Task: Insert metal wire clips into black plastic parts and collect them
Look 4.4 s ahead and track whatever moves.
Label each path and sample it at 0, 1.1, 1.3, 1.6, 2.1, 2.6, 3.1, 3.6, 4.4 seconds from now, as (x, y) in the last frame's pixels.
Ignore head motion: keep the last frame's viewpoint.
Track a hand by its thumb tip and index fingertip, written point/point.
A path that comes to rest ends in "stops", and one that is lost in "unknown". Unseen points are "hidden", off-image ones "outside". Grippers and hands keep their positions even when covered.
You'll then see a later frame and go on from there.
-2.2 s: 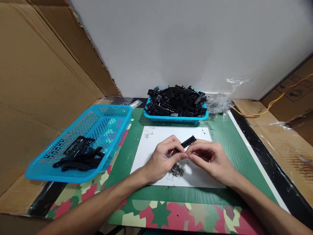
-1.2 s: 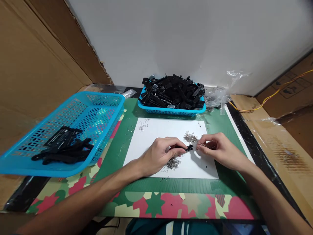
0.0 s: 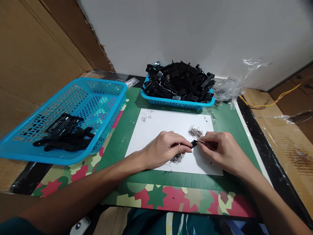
long black plastic part: (192, 144) (192, 145) (191, 145) (192, 144) (192, 143) (191, 142) (187, 110) (204, 35) hidden
thin metal pick tool: (202, 142) (203, 142) (207, 143) (209, 135) hidden hidden hidden hidden hidden
left hand: (191, 149)/(194, 148) (191, 149)/(193, 148) (190, 148)/(193, 147) (188, 145)/(191, 146) (186, 144)/(191, 146) (185, 139)/(189, 143) (186, 113)/(184, 103) (210, 21)/(200, 37) (207, 65)/(199, 66)
right hand: (201, 144)/(203, 154) (201, 143)/(196, 148) (203, 146)/(204, 153) (211, 136)/(205, 136) (200, 134)/(204, 137) (197, 134)/(201, 138) (214, 123)/(212, 131) (203, 127)/(202, 135) (208, 126)/(206, 135)

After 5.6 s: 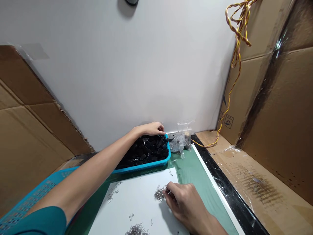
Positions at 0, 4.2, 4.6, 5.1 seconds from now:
right hand: (168, 191)/(171, 199) (173, 178)/(177, 189) stops

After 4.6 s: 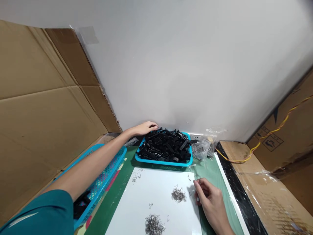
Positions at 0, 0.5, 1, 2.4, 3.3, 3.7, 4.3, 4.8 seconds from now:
flat black plastic part: hidden (155, 126) (144, 127) (102, 153) (90, 190) hidden hidden hidden
long black plastic part: hidden hidden hidden hidden hidden hidden (154, 199) (172, 198)
thin metal pick tool: (200, 181) (200, 180) (201, 182) (201, 185) (202, 188) (177, 215) (181, 214) (187, 198)
left hand: (158, 128)/(158, 130) (160, 130)/(159, 129) (145, 130)/(145, 125) (112, 153)/(111, 155) (98, 198)/(99, 193) (95, 180)/(90, 178) (157, 191)/(159, 178) (169, 197)/(171, 194)
right hand: (194, 183)/(196, 192) (195, 182)/(196, 192) (195, 185)/(196, 194) (198, 188)/(198, 197) (203, 192)/(200, 193) (176, 222)/(174, 224) (179, 215)/(178, 217) (187, 200)/(187, 197)

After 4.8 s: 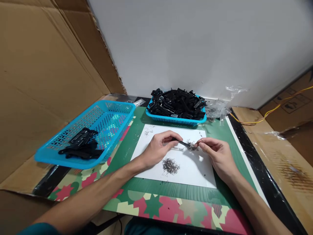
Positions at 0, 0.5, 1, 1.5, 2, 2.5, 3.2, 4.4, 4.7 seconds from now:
long black plastic part: (182, 143) (186, 149) (186, 154) (186, 154) (186, 146) (188, 149) (188, 151) (186, 157) (184, 157)
thin metal pick tool: (198, 143) (197, 143) (197, 150) (198, 150) (191, 162) (191, 166) hidden (197, 147) (196, 148)
left hand: (180, 142)/(182, 141) (182, 154)/(190, 151) (184, 161)/(188, 159) (184, 160)/(189, 158) (180, 154)/(185, 154) (180, 158)/(186, 158) (185, 155)/(185, 152) (187, 159)/(184, 159) (186, 158)/(184, 160)
right hand: (199, 144)/(198, 143) (195, 145)/(196, 146) (193, 152)/(195, 155) (192, 151)/(195, 155) (189, 161)/(187, 161) (188, 163)/(184, 163) (192, 157)/(190, 152) (189, 151)/(192, 154) (188, 151)/(190, 156)

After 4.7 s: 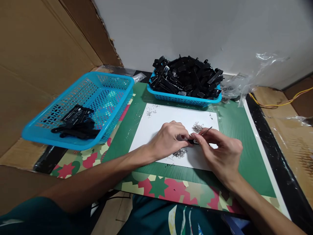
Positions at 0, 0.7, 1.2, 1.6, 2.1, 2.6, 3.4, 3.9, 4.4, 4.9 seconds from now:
long black plastic part: (191, 140) (194, 141) (192, 142) (191, 142) (200, 134) (190, 118) (194, 121) (191, 119) (196, 129) (194, 126)
thin metal pick tool: (206, 131) (210, 131) (207, 133) (206, 134) (239, 119) (218, 126) (220, 121) (215, 122) (203, 136) (200, 136)
left hand: (192, 141)/(190, 144) (192, 143)/(191, 143) (194, 143)/(192, 145) (194, 144)/(190, 146) (194, 136)/(192, 131) (187, 123)/(182, 118) (190, 127)/(195, 124) (186, 128)/(195, 127) (195, 138)/(195, 139) (195, 134)/(192, 138)
right hand: (196, 134)/(198, 140) (199, 134)/(198, 138) (197, 136)/(198, 140) (196, 137)/(197, 142) (227, 120)/(223, 122) (214, 126)/(212, 129) (216, 122)/(217, 127) (212, 126)/(211, 129) (198, 140)/(201, 135) (196, 138)/(194, 137)

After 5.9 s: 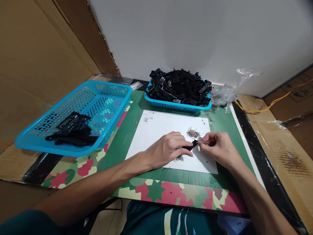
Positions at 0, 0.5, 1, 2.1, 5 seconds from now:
long black plastic part: (191, 146) (190, 146) (190, 146) (186, 139) hidden
thin metal pick tool: (202, 142) (201, 143) (220, 127) (211, 129) hidden
left hand: (194, 155)/(195, 148) (193, 152)/(194, 148) (192, 152)/(193, 148) (189, 141)/(190, 140) (147, 54)/(145, 63)
right hand: (201, 146)/(199, 147) (198, 144)/(198, 148) (213, 129)/(211, 129) (204, 129)/(205, 134) (204, 133)/(197, 130)

